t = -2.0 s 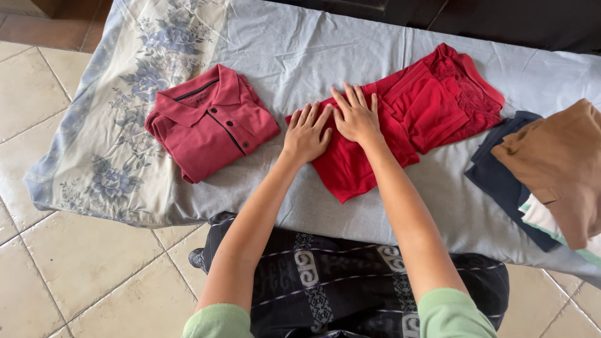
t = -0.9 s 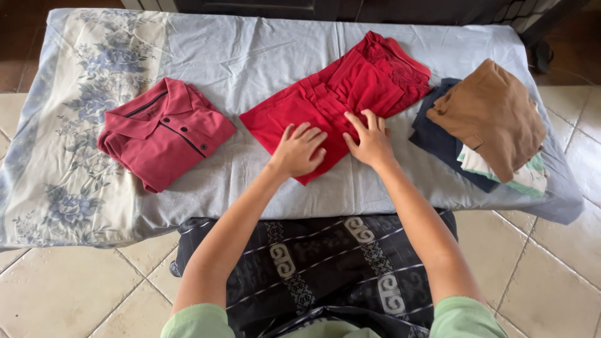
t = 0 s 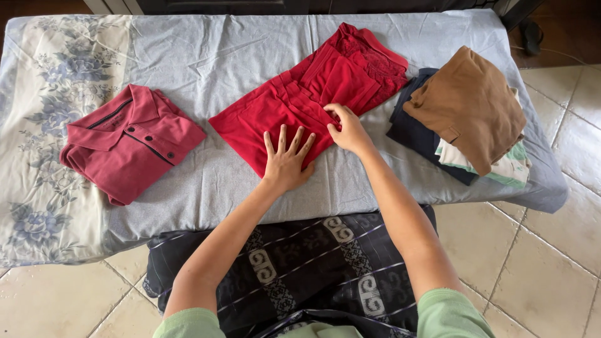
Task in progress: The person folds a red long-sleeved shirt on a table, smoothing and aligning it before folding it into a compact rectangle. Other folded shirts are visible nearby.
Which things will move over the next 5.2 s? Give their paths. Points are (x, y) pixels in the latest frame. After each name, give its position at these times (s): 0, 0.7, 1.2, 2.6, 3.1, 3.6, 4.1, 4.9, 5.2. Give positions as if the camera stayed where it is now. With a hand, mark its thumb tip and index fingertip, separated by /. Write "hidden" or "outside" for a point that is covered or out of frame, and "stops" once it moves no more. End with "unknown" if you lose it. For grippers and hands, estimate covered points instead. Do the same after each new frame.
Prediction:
red long-sleeved shirt: (310, 99) (310, 99) (313, 101) (320, 98) (317, 98) (315, 98) (300, 107) (315, 100) (314, 102)
left hand: (311, 167)/(314, 135) (293, 105)/(301, 86) (278, 90)/(287, 82) (242, 141)/(266, 121) (221, 146)/(248, 118) (225, 126)/(235, 116) (226, 134)/(226, 127) (271, 106)/(266, 98) (256, 106)/(256, 104)
right hand: (328, 126)/(323, 108) (316, 127)/(316, 115) (321, 131)/(316, 118) (290, 165)/(283, 151) (276, 177)/(269, 160) (280, 165)/(277, 160) (319, 133)/(320, 126) (336, 113)/(340, 107) (329, 120)/(344, 98)

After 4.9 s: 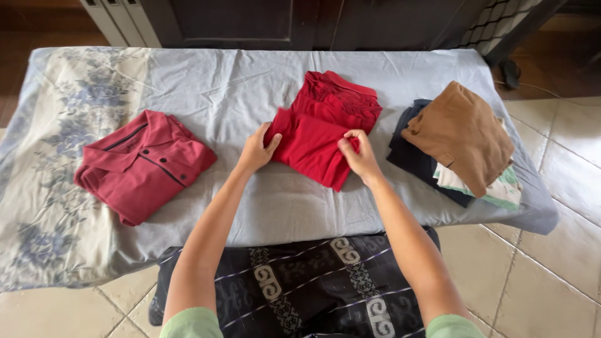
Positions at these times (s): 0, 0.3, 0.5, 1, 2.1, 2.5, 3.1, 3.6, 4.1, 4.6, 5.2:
red long-sleeved shirt: (322, 130) (321, 131) (315, 142) (311, 146) (300, 171) (300, 167) (300, 163) (301, 164) (301, 100) (299, 138) (299, 143)
left hand: (281, 134)/(276, 127) (266, 134)/(266, 133) (276, 154)/(276, 149) (277, 150)/(286, 141) (266, 171)/(270, 162) (260, 149)/(268, 136) (261, 152)/(256, 125) (269, 142)/(264, 137) (255, 118)/(254, 112) (255, 151)/(249, 142) (252, 154)/(255, 142)
right hand: (342, 142)/(345, 137) (335, 149)/(349, 129) (338, 146)/(355, 117) (339, 150)/(346, 123) (324, 169)/(324, 142) (329, 141)/(334, 121) (325, 137)/(326, 121) (316, 145)/(321, 134) (343, 113)/(348, 111) (353, 161)/(337, 142) (345, 160)/(341, 141)

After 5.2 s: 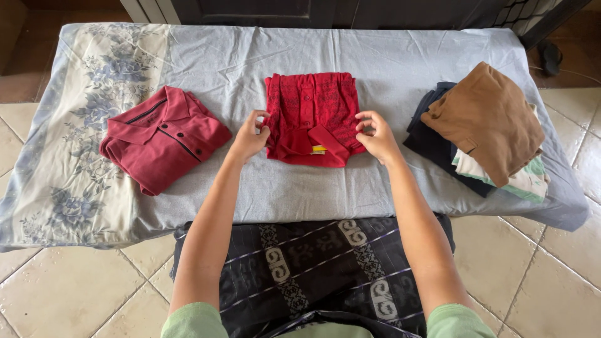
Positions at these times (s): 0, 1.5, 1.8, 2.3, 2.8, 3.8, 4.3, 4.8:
red long-sleeved shirt: (313, 118) (315, 121) (316, 123) (313, 145) (318, 155) (320, 149) stops
left hand: (265, 128)/(268, 116) (281, 135)/(270, 115) (283, 137)/(281, 114) (280, 149)/(283, 130) (276, 108)/(281, 104) (274, 107)/(273, 100) (273, 104)/(277, 99) (269, 100)/(276, 92)
right hand: (359, 137)/(356, 117) (356, 140)/(356, 131) (348, 141)/(350, 121) (345, 153)/(345, 141) (297, 120)/(286, 109) (286, 105)/(283, 102) stops

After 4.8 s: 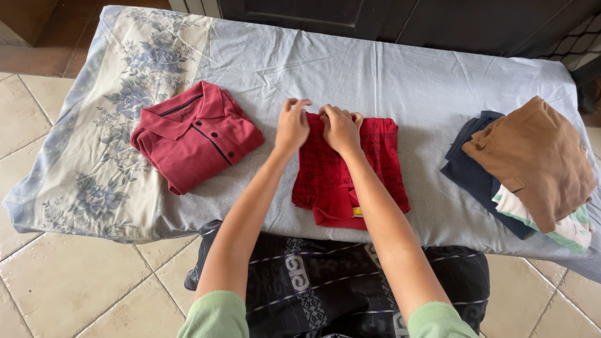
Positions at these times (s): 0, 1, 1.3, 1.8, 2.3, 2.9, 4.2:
left hand: (303, 112)/(311, 105) (329, 142)/(331, 117) (362, 143)/(364, 125) (380, 129)/(382, 121) (386, 129)/(389, 126) (388, 127)/(389, 124) (394, 132)/(386, 126)
right hand: (322, 118)/(320, 117) (384, 146)/(384, 125) (386, 144)/(392, 129) (400, 136)/(399, 130) (401, 135)/(394, 123) (400, 133)/(394, 125) (399, 129)/(397, 124)

